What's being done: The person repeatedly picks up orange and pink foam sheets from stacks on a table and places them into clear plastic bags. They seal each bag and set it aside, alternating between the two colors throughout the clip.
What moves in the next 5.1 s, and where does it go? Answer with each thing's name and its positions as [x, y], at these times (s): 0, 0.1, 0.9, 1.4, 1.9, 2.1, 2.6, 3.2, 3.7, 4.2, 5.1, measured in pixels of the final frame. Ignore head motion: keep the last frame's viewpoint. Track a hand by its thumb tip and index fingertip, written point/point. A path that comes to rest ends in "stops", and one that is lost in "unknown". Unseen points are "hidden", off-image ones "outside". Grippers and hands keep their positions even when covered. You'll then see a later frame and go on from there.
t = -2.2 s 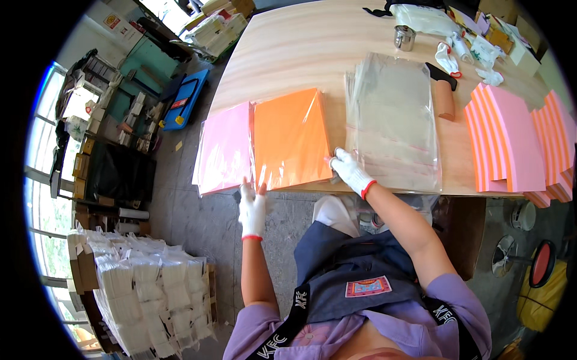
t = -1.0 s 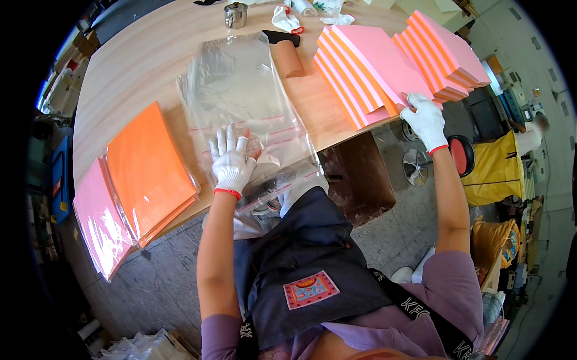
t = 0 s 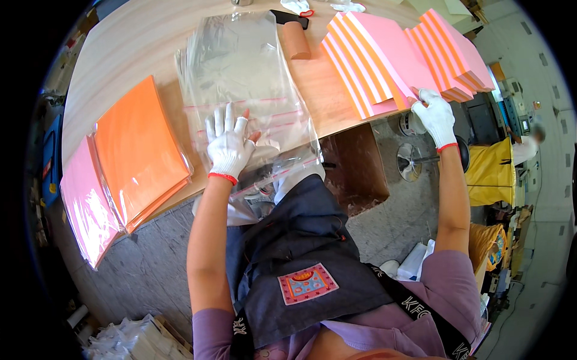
pink foam sheet bundle: [397, 54] [397, 55] [397, 53] [397, 55] [397, 51] [398, 51] [401, 54] [391, 50] [350, 121] [308, 180] [302, 141]
clear plastic bag: [243, 72] [243, 72] [243, 72] [243, 72] [243, 72] [243, 72] [243, 72] [243, 72] [243, 72] [243, 68] [238, 90]
right hand: [410, 100]/[417, 91] [411, 99]/[418, 91] [412, 100]/[419, 89] [416, 104]/[421, 93] [409, 100]/[412, 89] [406, 99]/[411, 90] [434, 94]/[408, 92] [430, 76]/[420, 72] [420, 144]/[407, 133] [369, 179]/[350, 168] [349, 167]/[345, 168]

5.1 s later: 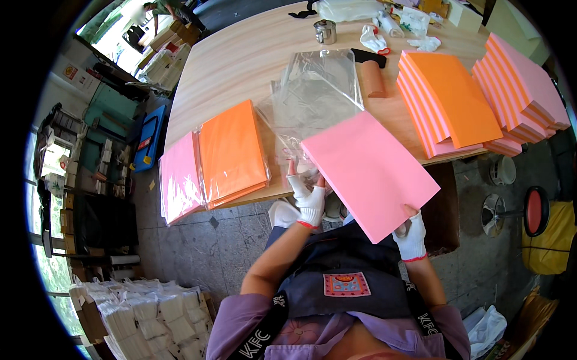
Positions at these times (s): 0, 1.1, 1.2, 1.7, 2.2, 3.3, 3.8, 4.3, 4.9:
pink foam sheet bundle: [370, 173] [354, 169] [351, 169] [344, 139] [335, 136] [336, 139] [334, 137] [338, 161] [341, 161]
clear plastic bag: [316, 121] [327, 131] [329, 137] [341, 139] [335, 141] [338, 146] [335, 141] [338, 161] [341, 161]
left hand: [324, 174]/[292, 157] [334, 207]/[341, 203] [336, 208]/[341, 204] [351, 221]/[353, 225] [315, 212]/[316, 216] [301, 219]/[300, 214] [311, 209]/[317, 203] [300, 202]/[305, 208] [303, 195]/[306, 197]
right hand: [407, 203]/[403, 203] [378, 207]/[381, 199] [374, 204]/[376, 199] [365, 178]/[362, 174] [350, 182]/[345, 171] [463, 220]/[461, 226] [386, 183]/[374, 178] [384, 190]/[388, 195] [388, 174]/[385, 173]

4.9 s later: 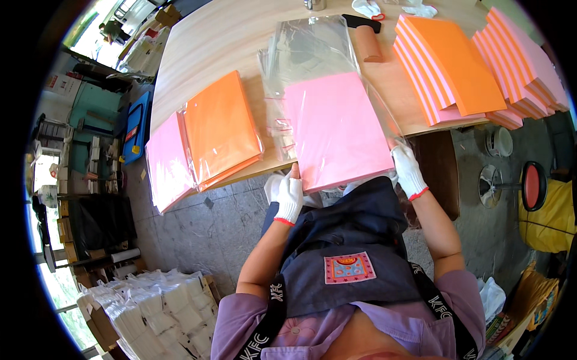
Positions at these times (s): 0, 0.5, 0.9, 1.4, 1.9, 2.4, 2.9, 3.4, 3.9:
pink foam sheet bundle: [337, 130] [251, 127] [161, 155] [166, 161] [177, 158] [165, 164] stops
clear plastic bag: [337, 130] [251, 127] [161, 155] [166, 161] [177, 158] [165, 164] stops
orange foam sheet bundle: [455, 63] [455, 63] [455, 63] [455, 63] [455, 63] [455, 63] [460, 56] [410, 133] [378, 161]
left hand: [299, 168]/[302, 170] [229, 180]/[223, 166] [146, 189]/[153, 184] [160, 197]/[163, 191] [160, 199]/[161, 194] [289, 174]/[283, 155] [319, 113]/[315, 95] [314, 136]/[310, 124] [291, 137]/[297, 124]
right hand: [388, 141]/[385, 141] [316, 139]/[311, 131] [191, 150]/[194, 156] [194, 205]/[185, 179] [271, 182]/[259, 164] [497, 106]/[484, 108] [497, 86]/[488, 83] [465, 152]/[454, 143] [430, 178]/[420, 172]

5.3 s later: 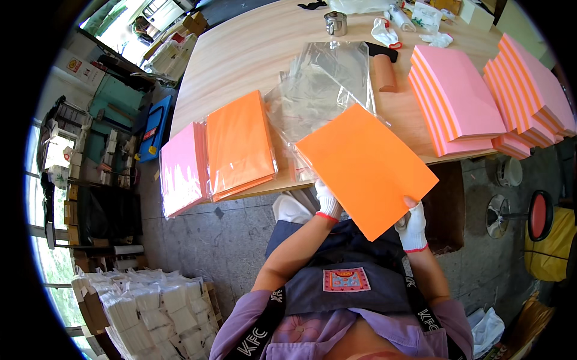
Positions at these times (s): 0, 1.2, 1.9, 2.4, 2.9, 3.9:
orange foam sheet bundle: [366, 169] [365, 179] [357, 162] [345, 126] [340, 125] [338, 125]
clear plastic bag: [320, 117] [337, 135] [347, 133] [345, 128] [340, 131] [340, 134]
left hand: [330, 171]/[331, 165] [337, 196]/[337, 191] [350, 214]/[354, 214] [346, 205]/[348, 206] [320, 201]/[322, 206] [308, 200]/[313, 203]
right hand: [407, 198]/[403, 191] [396, 211]/[392, 207] [379, 201]/[376, 200] [367, 160]/[365, 156] [362, 172]/[359, 167] [318, 208]/[323, 204]

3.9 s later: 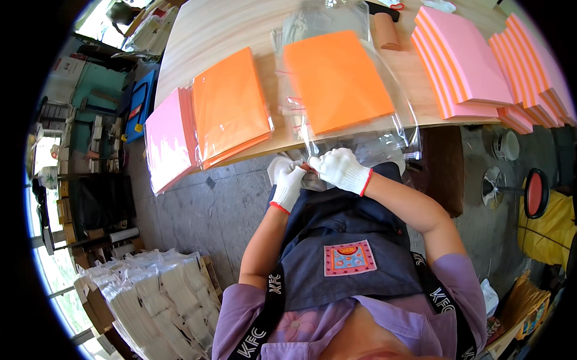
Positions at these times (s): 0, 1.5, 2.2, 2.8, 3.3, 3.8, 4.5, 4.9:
orange foam sheet bundle: [337, 81] [342, 105] [341, 105] [266, 90] [227, 103] [220, 103] stops
clear plastic bag: [340, 90] [342, 105] [341, 105] [266, 90] [227, 103] [220, 103] stops
left hand: [307, 162]/[311, 165] [299, 147]/[305, 156] [313, 148]/[312, 147] [238, 140]/[233, 145] [242, 131]/[230, 117] [230, 135]/[219, 121] [349, 121]/[344, 100] [329, 106]/[327, 87]
right hand: [318, 170]/[323, 165] [393, 130]/[395, 139] [385, 139]/[394, 131] [324, 106]/[320, 101] [261, 104]/[280, 95] [263, 109]/[271, 88] [468, 101]/[483, 89] [473, 98]/[485, 89]

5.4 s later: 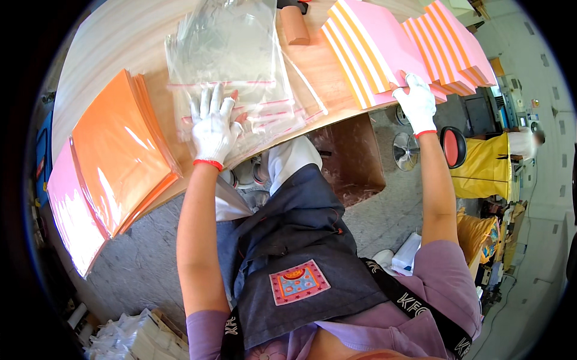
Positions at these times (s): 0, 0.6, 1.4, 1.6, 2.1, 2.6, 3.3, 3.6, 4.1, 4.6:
pink foam sheet bundle: [386, 41] [388, 42] [393, 40] [390, 41] [392, 45] [394, 46] [394, 43] [392, 36] [383, 37] [343, 110]
left hand: [235, 119]/[231, 97] [234, 119]/[232, 96] [377, 80]/[388, 60] [369, 73]/[384, 63] [370, 71]/[376, 63] [372, 69]/[378, 60] [372, 75]/[386, 65] [377, 67]/[383, 55] [272, 147]/[258, 117] [231, 131]/[226, 119]
right hand: [393, 85]/[404, 72] [395, 86]/[407, 73] [393, 85]/[401, 74] [390, 91]/[396, 76] [397, 91]/[394, 74] [394, 84]/[396, 70] [412, 86]/[416, 79] [426, 73]/[402, 70] [418, 63]/[412, 59] [420, 120]/[404, 113]

